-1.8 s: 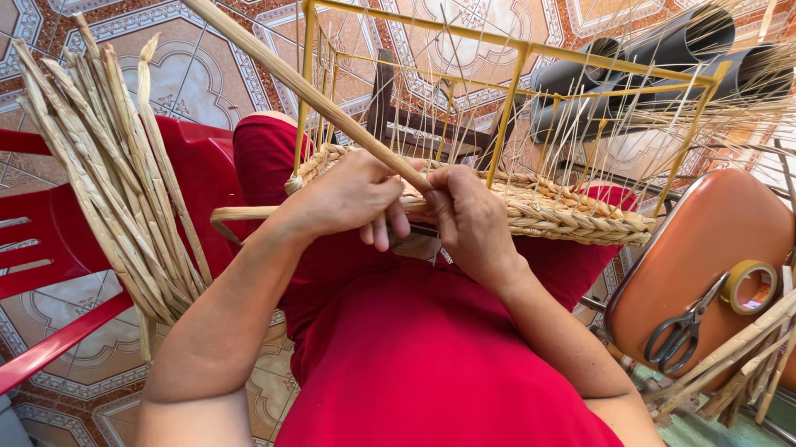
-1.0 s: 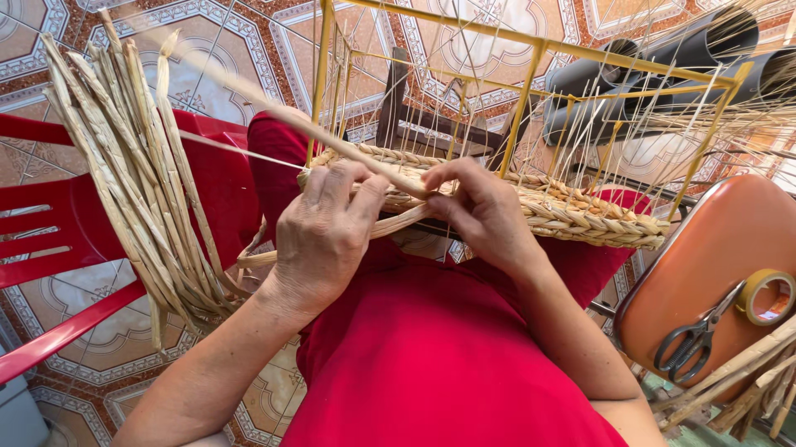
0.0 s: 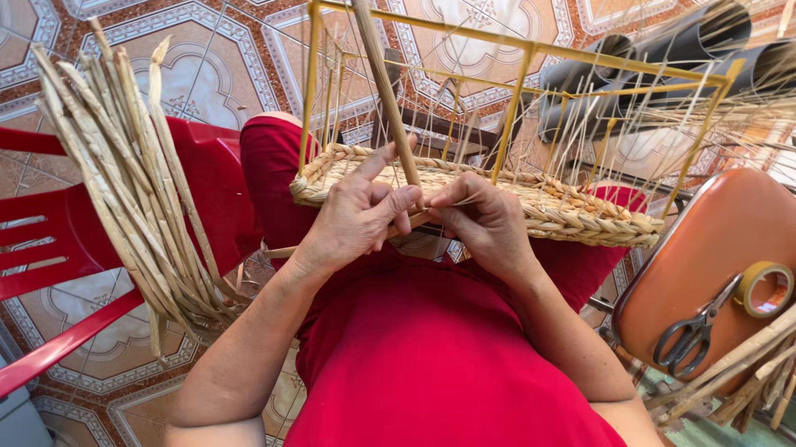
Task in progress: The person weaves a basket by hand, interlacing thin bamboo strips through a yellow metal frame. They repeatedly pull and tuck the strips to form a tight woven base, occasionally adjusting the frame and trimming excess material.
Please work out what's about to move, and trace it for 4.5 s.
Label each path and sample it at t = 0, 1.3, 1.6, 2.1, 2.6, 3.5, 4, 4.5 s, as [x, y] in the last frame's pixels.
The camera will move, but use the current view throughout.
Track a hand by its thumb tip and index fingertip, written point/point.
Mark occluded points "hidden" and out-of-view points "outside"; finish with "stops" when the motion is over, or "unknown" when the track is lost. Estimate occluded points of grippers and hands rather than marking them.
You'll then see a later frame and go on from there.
dried water hyacinth weaving strand: [383, 87] [197, 198] [220, 156] [197, 199] [229, 226] [285, 215] [202, 114] [397, 79]
long bent water hyacinth weaving strand: [280, 252] [210, 209] [261, 77] [215, 116] [211, 229] [277, 197] [268, 81] [207, 215]
left hand: [413, 194]/[409, 142] [373, 196]/[366, 183] [403, 181]/[396, 175] [402, 174]/[393, 133] [371, 230]/[367, 190] [255, 231]/[253, 206] [235, 244]/[219, 231] [398, 158]/[394, 155]
right hand: [434, 210]/[440, 207] [404, 206]/[402, 186] [417, 180]/[418, 175] [403, 181]/[396, 169] [403, 173]/[407, 166] [396, 217]/[384, 185] [395, 188]/[397, 180] [411, 175]/[409, 168]

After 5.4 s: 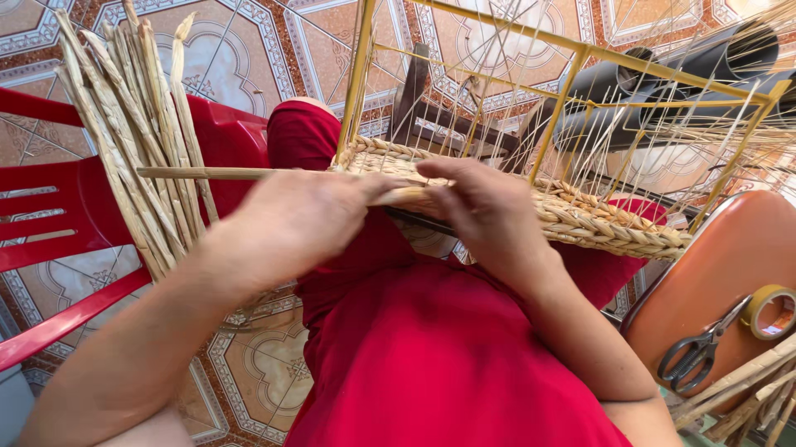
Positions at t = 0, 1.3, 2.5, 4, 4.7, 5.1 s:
woven basket with yellow metal frame: [537, 158] [541, 162] [532, 158] [480, 161] [603, 153] [603, 153]
dried water hyacinth weaving strand: [236, 174] [209, 243] [227, 245] hidden [338, 223] [338, 223]
long bent water hyacinth weaving strand: [398, 196] [254, 70] [217, 203] hidden [306, 186] [306, 186]
thin bamboo strip: hidden hidden hidden hidden [623, 259] [601, 295]
left hand: [355, 202]/[377, 178] [410, 177]/[414, 143] [376, 185]/[367, 172] [338, 142]/[337, 133] [579, 266]/[592, 170] [552, 281]/[571, 254]
right hand: [434, 193]/[426, 168] [407, 178]/[405, 165] outside [791, 94]/[775, 91] outside [702, 238]/[681, 217]

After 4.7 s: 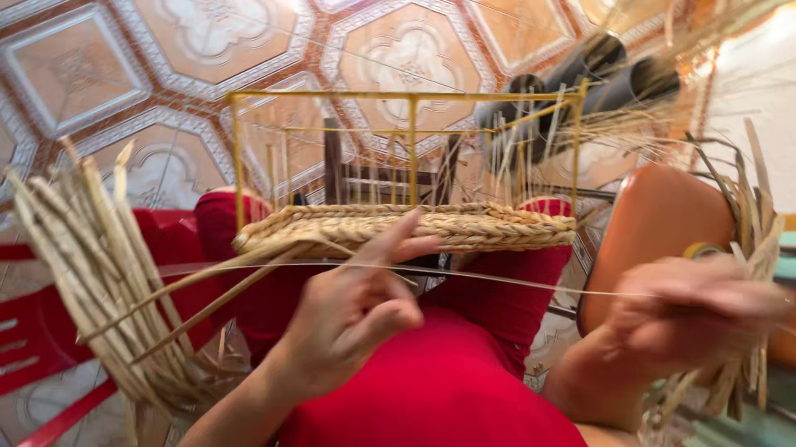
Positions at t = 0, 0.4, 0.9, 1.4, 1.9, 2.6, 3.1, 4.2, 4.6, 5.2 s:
woven basket with yellow metal frame: [410, 186] [410, 186] [410, 186] [410, 186] [410, 186] [410, 186] [410, 186] [410, 186] [434, 203] [430, 201]
dried water hyacinth weaving strand: [224, 300] [224, 300] [224, 300] [224, 300] [224, 300] [224, 300] [224, 300] [224, 300] [216, 332] [218, 367]
long bent water hyacinth weaving strand: [193, 277] [193, 277] [193, 277] [193, 277] [193, 277] [193, 277] [193, 277] [193, 277] [203, 283] [175, 300]
thin bamboo strip: [498, 278] [485, 316] [471, 290] [530, 240] [529, 262] [524, 262] [512, 236] [471, 196] [360, 279] [345, 244]
left hand: [399, 303]/[402, 220] [427, 314]/[450, 285] [445, 329]/[462, 320] [436, 297]/[460, 276] [445, 292]/[458, 287] [431, 282]/[431, 260] [429, 272]/[429, 247] [323, 330]/[315, 289] [319, 290]/[299, 274] [337, 281]/[317, 243]
right hand: [658, 283]/[631, 271] [555, 245]/[535, 231] [498, 231]/[479, 225] [631, 173]/[613, 187] [670, 185]/[645, 204] [673, 187]/[646, 205] [659, 170]/[634, 192] [504, 201]/[495, 190] [366, 240]/[362, 237] [339, 220]/[341, 224]

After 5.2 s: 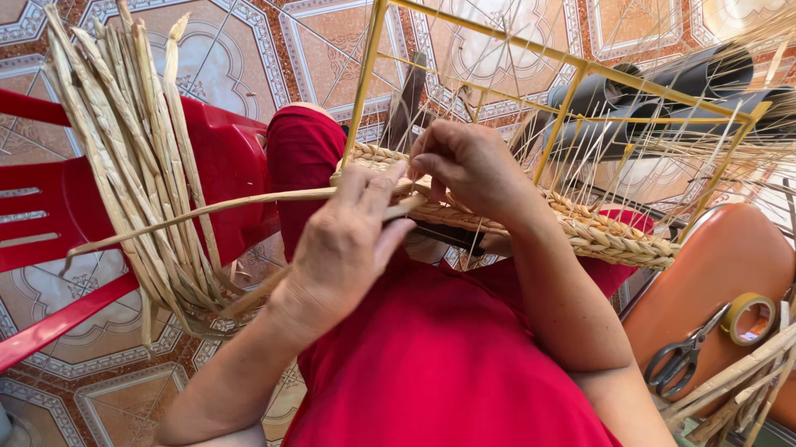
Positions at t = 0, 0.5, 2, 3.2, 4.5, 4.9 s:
dried water hyacinth weaving strand: [267, 288] [235, 193] [328, 191] [372, 69] [325, 193] [382, 71]
long bent water hyacinth weaving strand: [230, 204] [198, 198] [315, 221] [211, 219] [355, 80] [306, 209]
left hand: [410, 226]/[403, 178] [376, 194]/[368, 181] [331, 190]/[316, 173] [380, 140]/[383, 158] [327, 133]/[331, 116] [347, 136]/[367, 119]
right hand: [417, 158]/[418, 163] [399, 199]/[403, 175] [396, 170]/[396, 166] [395, 163]/[398, 159] [367, 163]/[375, 144] [369, 155]/[379, 144]

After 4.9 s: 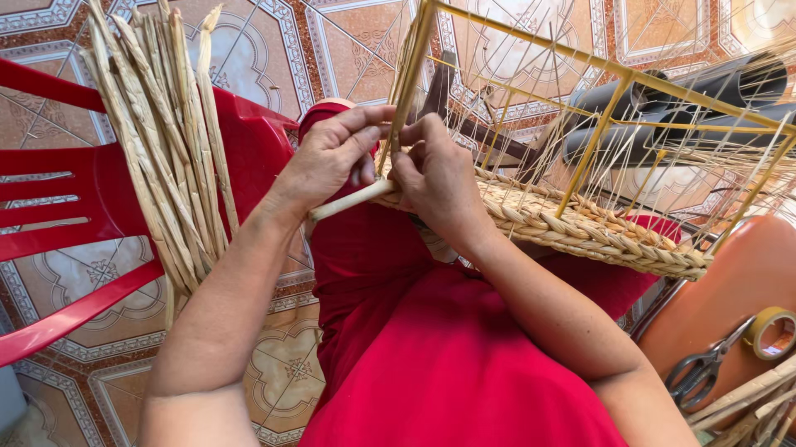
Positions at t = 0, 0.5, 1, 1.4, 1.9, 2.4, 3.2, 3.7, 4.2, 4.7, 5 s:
woven basket with yellow metal frame: [566, 171] [567, 161] [561, 156] [560, 158] [556, 159] [566, 162] [559, 158] [557, 163] [556, 154] [563, 155] [557, 157]
dried water hyacinth weaving strand: [413, 68] [286, 151] [277, 134] [296, 91] [324, 210] [385, 75] [420, 206] [439, 171] [437, 181] [436, 191] [435, 196]
long bent water hyacinth weaving strand: [336, 206] [328, 216] [328, 216] [289, 178] [339, 122] [298, 200] [415, 228] [484, 302] [429, 318] [484, 304] [582, 207]
left hand: [374, 133]/[393, 117] [307, 160]/[298, 144] [357, 268]/[350, 240] [354, 176]/[355, 172] [353, 150]/[344, 132] [372, 192]/[390, 161] [373, 174]/[387, 160] [385, 171]/[386, 163] [385, 155]/[385, 150] [395, 144]/[402, 157] [412, 177]/[411, 173]
right hand: [396, 153]/[406, 142] [410, 130]/[400, 122] [349, 151]/[359, 155] [341, 132]/[349, 125] [349, 189]/[351, 176] [410, 140]/[411, 110] [448, 276]/[436, 283] [531, 291]/[515, 310] [382, 195]/[373, 184] [460, 211]/[465, 190] [470, 194]/[459, 179]

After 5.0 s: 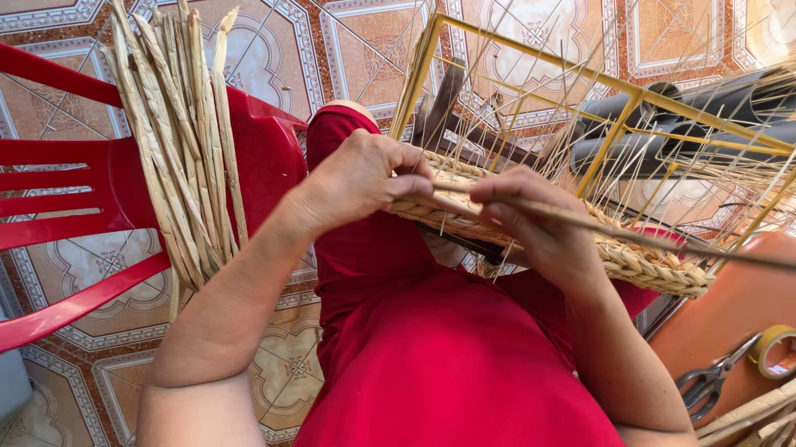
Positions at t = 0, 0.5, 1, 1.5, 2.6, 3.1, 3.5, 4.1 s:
woven basket with yellow metal frame: [572, 174] [572, 176] [579, 174] [587, 176] [576, 176] [548, 175] [540, 166] [559, 188]
dried water hyacinth weaving strand: [448, 206] [452, 230] [459, 235] [464, 207] [471, 210] [488, 208] [480, 197] hidden
long bent water hyacinth weaving strand: [597, 226] [497, 104] [617, 282] [623, 256] [506, 269] [474, 259] stops
dried water hyacinth stalk with pointed tip: [230, 159] [230, 159] [230, 159] [230, 159] [230, 159] [230, 159] [215, 156] [482, 243]
left hand: [426, 186]/[426, 182] [419, 170]/[421, 173] [439, 169]/[444, 178] [446, 189]/[451, 173] [458, 177]/[461, 186] [266, 121]/[265, 116] [220, 169]/[211, 173] [440, 276]/[445, 260]
right hand: [484, 206]/[474, 191] [456, 174]/[447, 175] [500, 226]/[509, 219] [494, 238]/[485, 223] [489, 218]/[499, 210] [537, 227]/[532, 212] [539, 221]/[534, 206] [507, 206]/[492, 141]

